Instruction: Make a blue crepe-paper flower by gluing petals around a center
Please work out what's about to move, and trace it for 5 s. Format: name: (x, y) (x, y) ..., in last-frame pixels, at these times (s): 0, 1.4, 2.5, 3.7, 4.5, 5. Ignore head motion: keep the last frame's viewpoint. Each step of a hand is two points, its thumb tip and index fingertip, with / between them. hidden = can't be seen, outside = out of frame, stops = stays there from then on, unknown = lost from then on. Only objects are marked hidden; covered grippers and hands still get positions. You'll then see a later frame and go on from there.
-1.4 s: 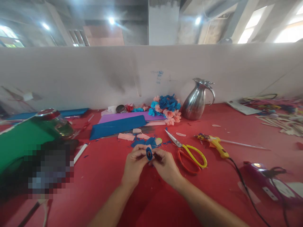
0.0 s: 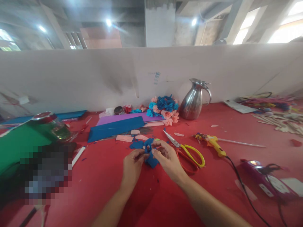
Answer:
blue crepe-paper flower: (148, 148) (150, 149) (153, 150) (154, 152) (151, 148) (149, 147)
left hand: (148, 155)/(149, 154) (149, 154)/(150, 156) (150, 156)/(152, 158) (152, 157)/(154, 160) (150, 155)/(151, 157) (150, 155)/(150, 157)
right hand: (153, 149)/(151, 148) (156, 150)/(156, 153) (154, 145)/(154, 150) (155, 145)/(156, 151) (155, 146)/(156, 149) (157, 146)/(158, 149)

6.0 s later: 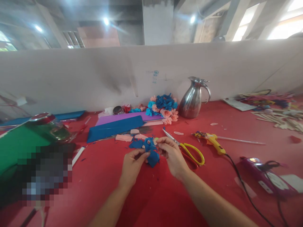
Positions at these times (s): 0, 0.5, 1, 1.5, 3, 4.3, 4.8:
blue crepe-paper flower: (149, 145) (149, 144) (149, 144) (148, 145) (151, 150) (147, 148) (144, 149)
left hand: (149, 153)/(149, 156) (147, 152)/(146, 152) (147, 152)/(146, 152) (144, 150)/(143, 150) (145, 153)/(147, 153) (145, 151)/(146, 151) (145, 152)/(144, 152)
right hand: (158, 145)/(158, 143) (153, 149)/(155, 144) (154, 149)/(153, 151) (153, 150)/(152, 152) (153, 146)/(153, 150) (149, 153)/(151, 153) (150, 151)/(151, 154)

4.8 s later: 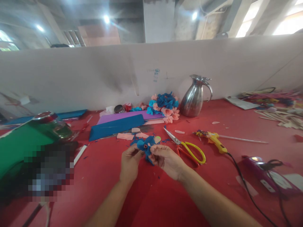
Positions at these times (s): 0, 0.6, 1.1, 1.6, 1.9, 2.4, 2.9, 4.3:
blue crepe-paper flower: (145, 147) (148, 148) (149, 147) (147, 146) (147, 146) (154, 150) (154, 151) (151, 151)
left hand: (146, 150)/(145, 150) (149, 152)/(149, 153) (150, 152)/(150, 156) (150, 151)/(150, 156) (151, 152)/(151, 155) (152, 153)/(157, 154) (153, 153)/(158, 157) (152, 155)/(157, 158)
right hand: (151, 149)/(152, 152) (154, 144)/(154, 152) (153, 146)/(154, 154) (155, 147)/(156, 150) (153, 147)/(156, 150) (159, 141)/(155, 146) (156, 146)/(158, 150) (158, 142)/(159, 147)

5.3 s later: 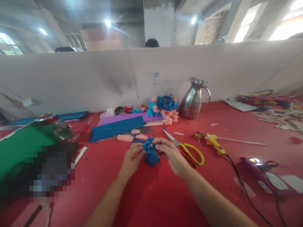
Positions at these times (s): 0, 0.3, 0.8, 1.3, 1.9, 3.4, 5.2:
blue crepe-paper flower: (150, 147) (151, 148) (152, 149) (147, 146) (145, 145) (127, 150) (127, 157)
blue crepe-paper petal: hidden hidden hidden hidden hidden (152, 157) (146, 156)
left hand: (146, 150)/(150, 149) (148, 151)/(151, 152) (148, 151)/(151, 152) (146, 150)/(149, 149) (144, 148)/(145, 146) (136, 146)/(136, 150) (139, 152)/(145, 149)
right hand: (155, 146)/(153, 146) (152, 148)/(153, 147) (152, 147)/(153, 150) (155, 149)/(153, 147) (157, 143)/(158, 148) (159, 160)/(158, 160) (150, 155)/(151, 148)

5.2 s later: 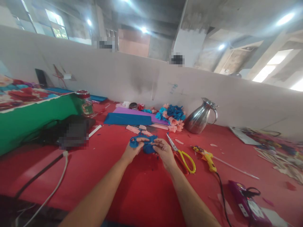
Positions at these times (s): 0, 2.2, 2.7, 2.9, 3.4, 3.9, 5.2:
blue crepe-paper flower: (134, 143) (146, 157) (137, 155) (139, 153) (140, 155) (141, 156) (127, 138)
yellow hot glue gun: (207, 156) (213, 148) (190, 159) (184, 162) (169, 170) (167, 166) (200, 147)
blue crepe-paper petal: (149, 147) (154, 169) (144, 170) (143, 169) (145, 166) (144, 166) (141, 137)
left hand: (145, 142)/(149, 141) (150, 168)/(151, 164) (142, 168)/(145, 162) (140, 168)/(143, 162) (141, 165)/(143, 161) (141, 165)/(141, 164) (141, 142)/(138, 141)
right hand: (153, 147)/(154, 142) (204, 151)/(204, 150) (187, 161)/(186, 162) (176, 170)/(177, 169) (165, 175)/(167, 180) (162, 171)/(164, 173) (194, 142)/(195, 146)

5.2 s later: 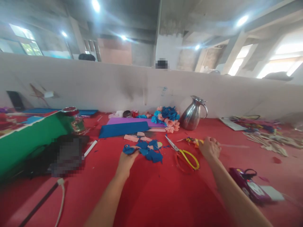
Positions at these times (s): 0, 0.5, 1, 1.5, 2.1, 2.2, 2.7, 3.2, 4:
blue crepe-paper flower: (128, 149) (140, 144) (145, 140) (146, 137) (149, 142) (150, 143) (154, 145) (157, 146) (155, 144)
blue crepe-paper petal: (142, 145) (154, 138) (168, 136) (168, 139) (162, 145) stops
left hand: (142, 150)/(140, 150) (154, 143)/(151, 144) (153, 142)/(153, 145) (151, 143)/(151, 145) (151, 145)/(152, 145) (152, 145)/(153, 146) (153, 148)/(154, 149) (155, 148)/(154, 151) (154, 149)/(156, 148)
right hand: (193, 139)/(195, 143) (154, 145)/(152, 143) (168, 137)/(166, 138) (166, 139)/(165, 140) (160, 143)/(158, 146) (159, 143)/(158, 147) (159, 145)/(158, 148) (159, 145)/(159, 148) (162, 149)/(158, 149)

